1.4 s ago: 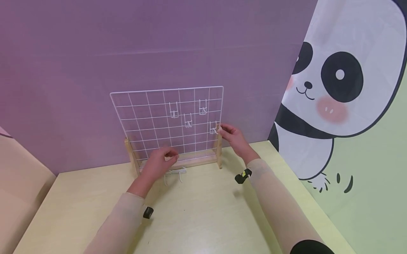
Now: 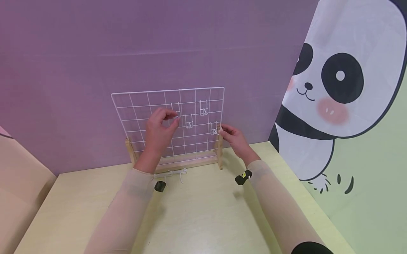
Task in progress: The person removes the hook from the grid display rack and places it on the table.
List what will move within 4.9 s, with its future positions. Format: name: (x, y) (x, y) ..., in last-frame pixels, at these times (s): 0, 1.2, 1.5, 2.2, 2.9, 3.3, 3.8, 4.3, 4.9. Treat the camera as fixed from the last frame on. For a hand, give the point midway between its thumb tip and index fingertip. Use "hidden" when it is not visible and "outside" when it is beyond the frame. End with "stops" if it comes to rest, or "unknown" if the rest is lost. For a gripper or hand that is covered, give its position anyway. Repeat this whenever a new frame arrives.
white wire hook: (176, 111) (175, 110) (175, 109) (175, 116) (176, 127) (177, 133) (182, 138) (187, 144) (191, 151)
left hand: (173, 117) (172, 115) (171, 114) (170, 121) (170, 133) (171, 138) (176, 143) (180, 149) (184, 156)

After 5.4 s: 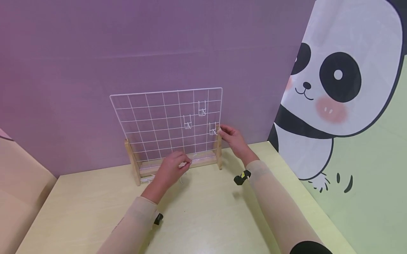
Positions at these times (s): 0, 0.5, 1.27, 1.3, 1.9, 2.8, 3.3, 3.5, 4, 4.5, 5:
white wire hook: (193, 159) (194, 161) (195, 167) stops
left hand: (185, 162) (187, 164) (188, 168) (188, 168) (188, 169) (190, 173) (190, 174) (190, 173) (189, 164) (184, 136) (186, 129)

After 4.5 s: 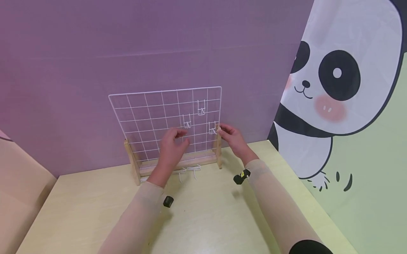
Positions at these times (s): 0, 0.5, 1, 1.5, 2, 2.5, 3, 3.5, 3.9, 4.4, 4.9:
white wire hook: (187, 123) (187, 123) (188, 121) (187, 121) (188, 120) (190, 122) (193, 127) (196, 131) (198, 137) (201, 142) (204, 148)
left hand: (183, 136) (186, 128) (187, 128) (185, 126) (185, 124) (185, 126) (187, 131) (189, 136) (192, 140) (194, 145) (197, 151)

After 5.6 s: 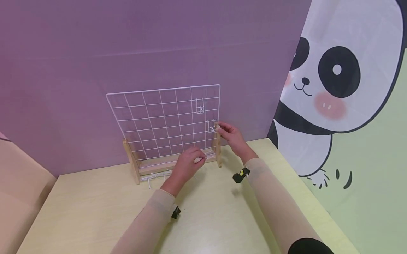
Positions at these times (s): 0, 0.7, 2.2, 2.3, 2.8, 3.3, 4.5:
white wire hook: (208, 155) (210, 159) (211, 165) stops
left hand: (200, 158) (202, 161) (205, 168) (204, 169) (205, 169) (202, 156) (200, 113)

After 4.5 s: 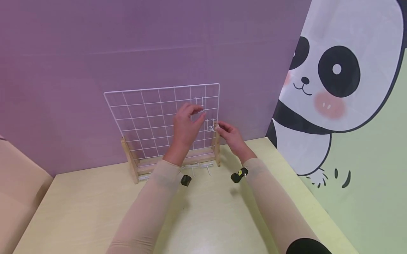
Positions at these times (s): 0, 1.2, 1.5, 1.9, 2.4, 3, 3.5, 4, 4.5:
white wire hook: (199, 105) (198, 103) (199, 106) (197, 111) (192, 122) (191, 136) (187, 148) (177, 159) (164, 170)
left hand: (199, 112) (196, 106) (196, 109) (193, 115) (188, 126) (184, 139) (180, 151) (170, 161) (156, 170)

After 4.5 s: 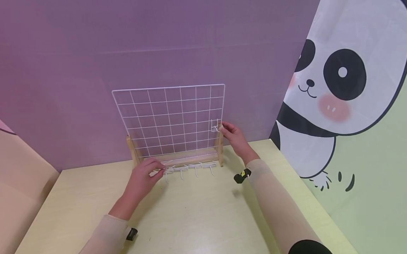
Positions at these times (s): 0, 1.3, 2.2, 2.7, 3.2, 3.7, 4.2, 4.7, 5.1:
white wire hook: (168, 169) (159, 182) stops
left hand: (160, 169) (151, 182) (154, 187) (155, 189) (155, 189) (162, 176) (184, 150) (207, 134) (213, 133)

